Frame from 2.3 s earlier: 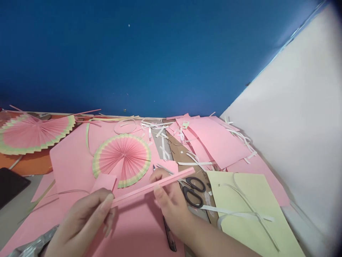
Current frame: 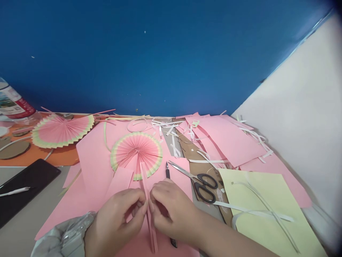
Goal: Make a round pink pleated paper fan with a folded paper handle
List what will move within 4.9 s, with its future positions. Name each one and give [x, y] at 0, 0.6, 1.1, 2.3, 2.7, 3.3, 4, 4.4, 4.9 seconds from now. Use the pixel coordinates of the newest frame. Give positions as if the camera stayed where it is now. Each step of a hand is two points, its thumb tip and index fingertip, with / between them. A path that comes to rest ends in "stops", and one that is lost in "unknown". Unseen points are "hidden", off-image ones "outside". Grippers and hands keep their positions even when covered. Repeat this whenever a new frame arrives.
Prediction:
folded pink paper strip: [149, 207] [149, 215] [150, 222] [151, 237] [151, 237] [151, 240] [152, 226] [147, 206] [145, 200]
left hand: [144, 200]/[141, 215] [143, 199]/[137, 216] [145, 202]/[138, 220] [144, 203]/[136, 219] [143, 201]/[139, 215] [145, 203]/[139, 219] [136, 181]/[134, 199] [120, 171]/[123, 186] [146, 203]/[138, 222]
right hand: [156, 204]/[160, 210] [154, 209]/[159, 217] [157, 210]/[165, 214] [156, 211]/[165, 215] [156, 211]/[164, 215] [153, 208]/[164, 215] [153, 209]/[158, 215] [152, 206]/[156, 214] [154, 207]/[161, 214]

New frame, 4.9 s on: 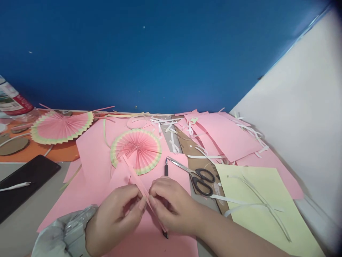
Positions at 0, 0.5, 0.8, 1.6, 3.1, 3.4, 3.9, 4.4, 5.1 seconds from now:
folded pink paper strip: [144, 193] [146, 188] [143, 183] [139, 171] [138, 165] [128, 184] [148, 220] [149, 226] [148, 223]
left hand: [146, 195]/[138, 213] [147, 200]/[141, 214] [145, 195]/[138, 210] [145, 191]/[138, 206] [139, 188]/[143, 182] [127, 169]/[127, 182] [151, 206]/[140, 216] [147, 195]/[142, 209] [141, 188]/[141, 194]
right hand: [153, 199]/[161, 206] [154, 199]/[162, 208] [153, 197]/[160, 205] [152, 196]/[160, 203] [151, 200]/[155, 210] [146, 212]/[152, 218] [153, 195]/[160, 202] [153, 198]/[162, 203] [151, 212]/[162, 215]

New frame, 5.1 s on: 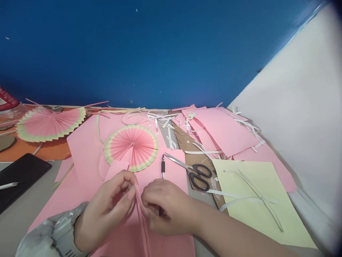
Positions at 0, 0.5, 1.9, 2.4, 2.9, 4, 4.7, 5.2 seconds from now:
folded pink paper strip: [143, 223] [140, 223] [138, 219] [137, 219] [137, 215] [149, 230] stops
long white tape strip: hidden hidden hidden hidden hidden [140, 151] [156, 180] [154, 179]
left hand: [136, 188]/[136, 194] [137, 192]/[139, 189] [139, 184]/[134, 197] [139, 182]/[132, 196] [142, 191]/[139, 199] [124, 178]/[132, 187] [134, 206]/[143, 206] [148, 199]/[146, 203]
right hand: [147, 211]/[157, 214] [140, 207]/[154, 211] [133, 252]/[132, 242] unknown

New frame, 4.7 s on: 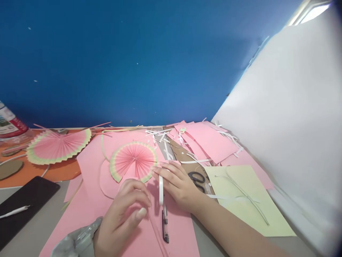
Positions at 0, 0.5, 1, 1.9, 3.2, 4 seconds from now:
long white tape strip: [161, 187] [159, 186] [154, 181] [150, 189] [153, 194] [155, 192]
left hand: [147, 208]/[152, 209] [156, 204]/[154, 209] [149, 198]/[152, 205] [148, 200]/[153, 200] [151, 202]/[157, 199] [128, 189]/[136, 187]
right hand: [165, 181]/[153, 175] [162, 185]/[151, 174] [164, 181]/[151, 173] [163, 192]/[153, 187] [159, 196]/[153, 191] [168, 198]/[170, 203]

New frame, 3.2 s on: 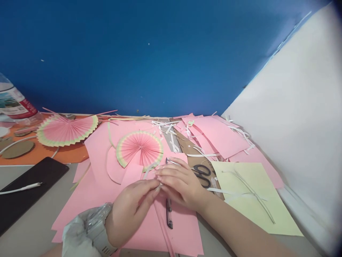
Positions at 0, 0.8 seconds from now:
left hand: [157, 190]/[162, 188] [134, 176]/[143, 175]
right hand: [165, 185]/[159, 179] [175, 187]/[175, 193]

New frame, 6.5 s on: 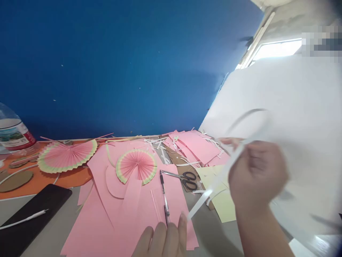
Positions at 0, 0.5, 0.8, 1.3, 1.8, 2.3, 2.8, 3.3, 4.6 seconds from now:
long white tape strip: [230, 164] [270, 151] [217, 159] [161, 183] [152, 171] [143, 163] [139, 155] [149, 161] [158, 165]
black-handled scissors: [181, 177] [181, 177] [181, 177] [181, 177] [181, 177] [187, 176] [181, 158] [166, 158] [164, 163]
right hand: [236, 148]/[224, 150] [285, 140]/[253, 146] [214, 158]/[207, 158] [159, 180]/[150, 186] [196, 174]/[191, 173] [196, 178]/[197, 178] [196, 166]/[194, 153] [185, 158]/[182, 150] [180, 163]/[182, 163]

